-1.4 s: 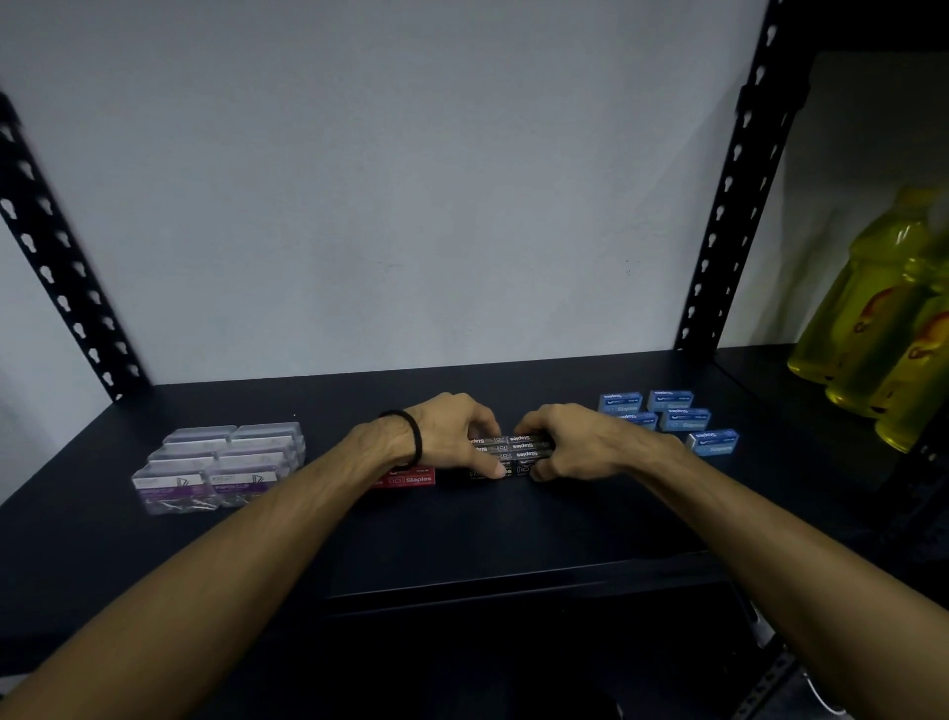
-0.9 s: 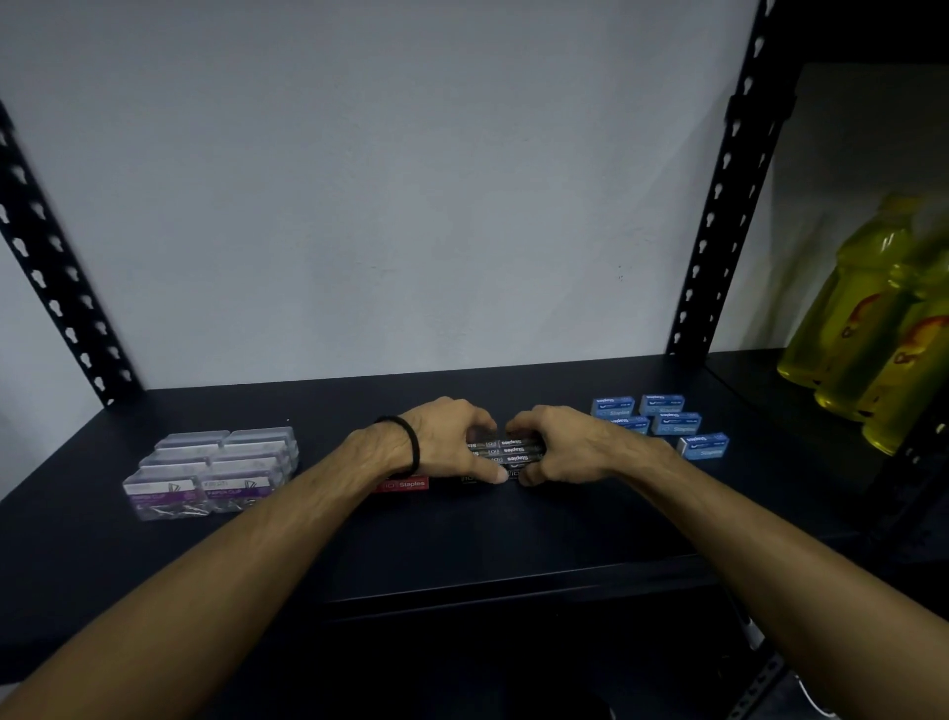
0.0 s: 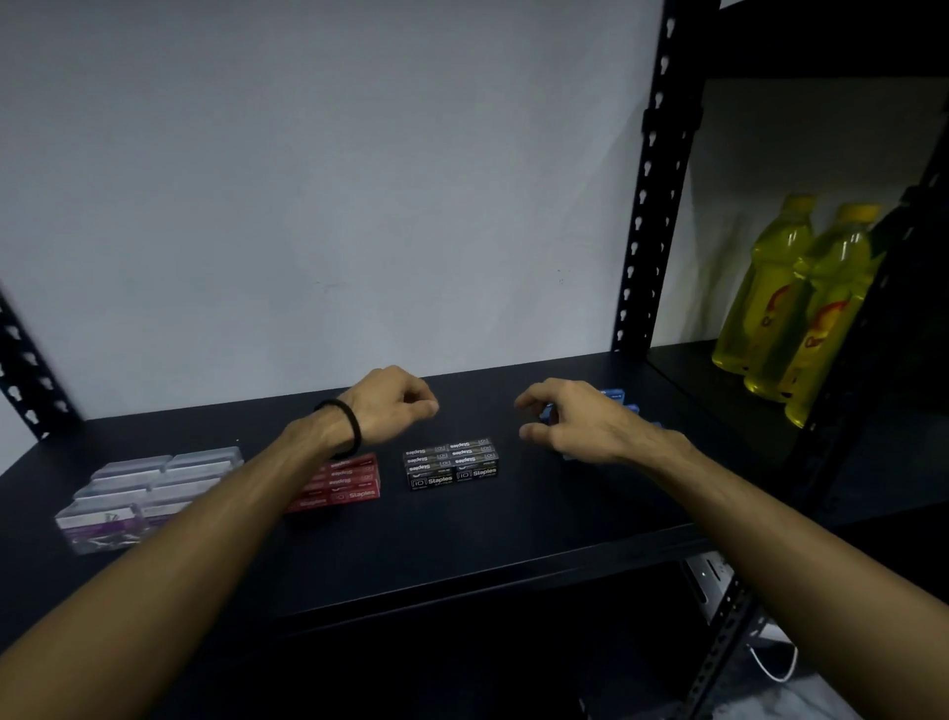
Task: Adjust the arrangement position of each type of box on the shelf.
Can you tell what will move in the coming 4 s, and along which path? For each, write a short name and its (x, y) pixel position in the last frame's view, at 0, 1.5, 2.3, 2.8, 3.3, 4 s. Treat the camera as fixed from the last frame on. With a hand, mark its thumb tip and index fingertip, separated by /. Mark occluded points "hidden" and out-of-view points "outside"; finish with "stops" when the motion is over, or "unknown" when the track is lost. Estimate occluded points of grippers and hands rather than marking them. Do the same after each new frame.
small blue staple box: (636, 437) (636, 437) (636, 437) (633, 438) (631, 439) (615, 441)
left hand: (436, 404)/(437, 411) (318, 499)/(327, 458) (353, 451)/(350, 415) (541, 423)/(539, 410) (594, 442)/(589, 423) (590, 442)/(589, 435)
right hand: (517, 428)/(513, 400) (347, 492)/(350, 457) (364, 465)/(372, 425) (580, 414)/(570, 399) (643, 431)/(621, 417) (624, 434)/(604, 425)

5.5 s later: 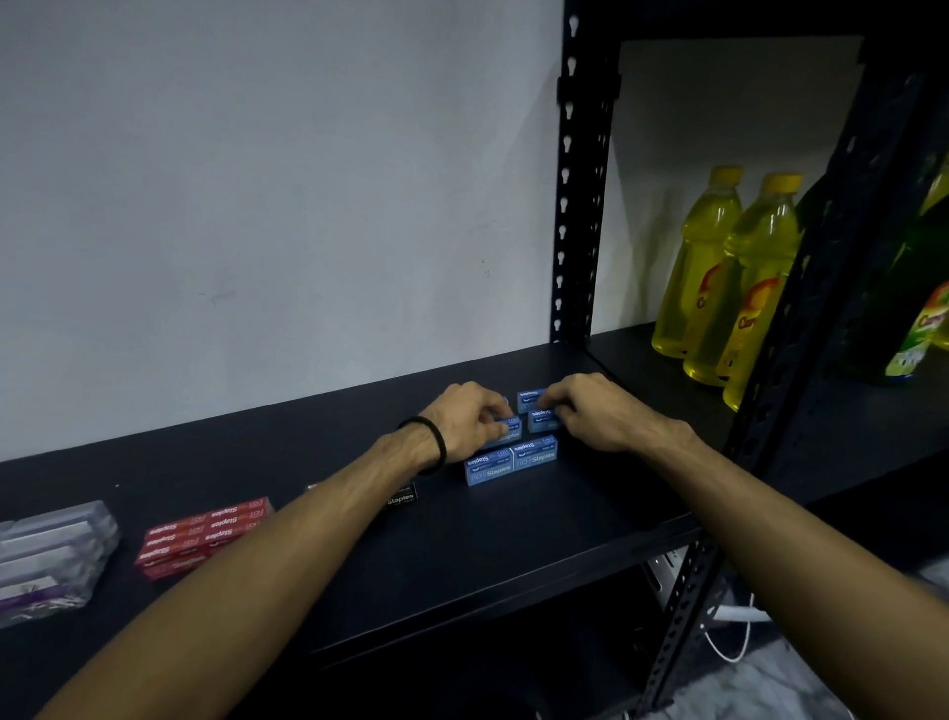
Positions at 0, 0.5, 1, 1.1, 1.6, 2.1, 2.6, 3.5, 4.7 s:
small blue staple box: (507, 430) (496, 436) (492, 444) (493, 444) (492, 451) (483, 451) (480, 451) (471, 455) (471, 455)
small blue staple box: (544, 420) (523, 429) (519, 437) stops
small blue staple box: (492, 408) (492, 408) (492, 408) (492, 408) (492, 408) (492, 408) (492, 408) (495, 410) (480, 438)
small blue staple box: (529, 399) (529, 399) (529, 399) (529, 399) (529, 399) (529, 399) (529, 399) (532, 402) (503, 431)
left hand: (506, 425)/(509, 421) (494, 433)/(495, 427) (485, 434)/(489, 443) (486, 437)/(489, 447) (500, 441)/(489, 453) (490, 469)/(488, 451) (488, 469)/(483, 450) (496, 408)/(492, 393) (467, 430)/(476, 440)
right hand: (558, 403)/(536, 407) (535, 407)/(512, 413) (527, 418)/(508, 428) (527, 420)/(507, 431) (523, 446)/(506, 438) (523, 461)/(503, 443) (518, 460)/(498, 444) (544, 391)/(527, 383) (514, 414)/(498, 433)

